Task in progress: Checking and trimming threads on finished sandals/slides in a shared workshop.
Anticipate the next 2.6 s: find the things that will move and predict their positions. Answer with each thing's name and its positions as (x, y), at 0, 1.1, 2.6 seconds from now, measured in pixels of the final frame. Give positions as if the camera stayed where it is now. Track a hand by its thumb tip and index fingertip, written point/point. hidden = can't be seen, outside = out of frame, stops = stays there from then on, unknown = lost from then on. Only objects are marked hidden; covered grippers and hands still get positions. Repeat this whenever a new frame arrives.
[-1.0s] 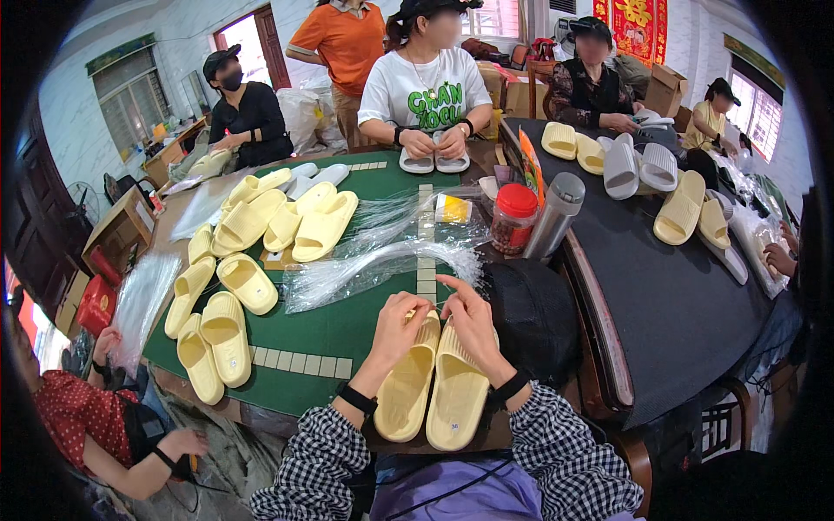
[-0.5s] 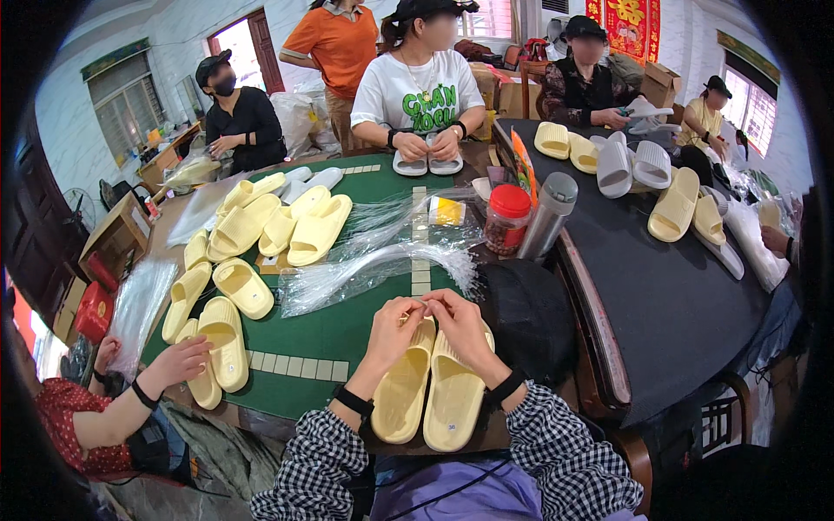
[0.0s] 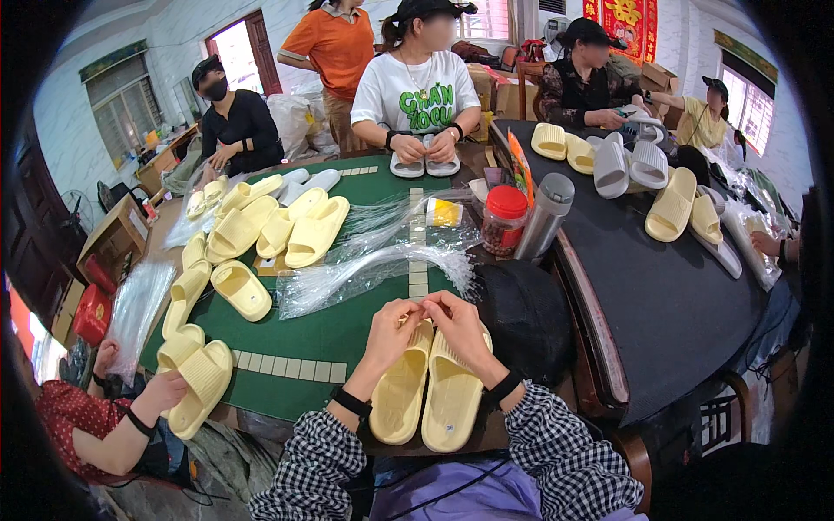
left hand: (417, 313)/(417, 309) (412, 312)/(412, 299) (445, 401)/(451, 372)
right hand: (429, 304)/(425, 303) (434, 304)/(425, 293) (769, 176)/(760, 165)

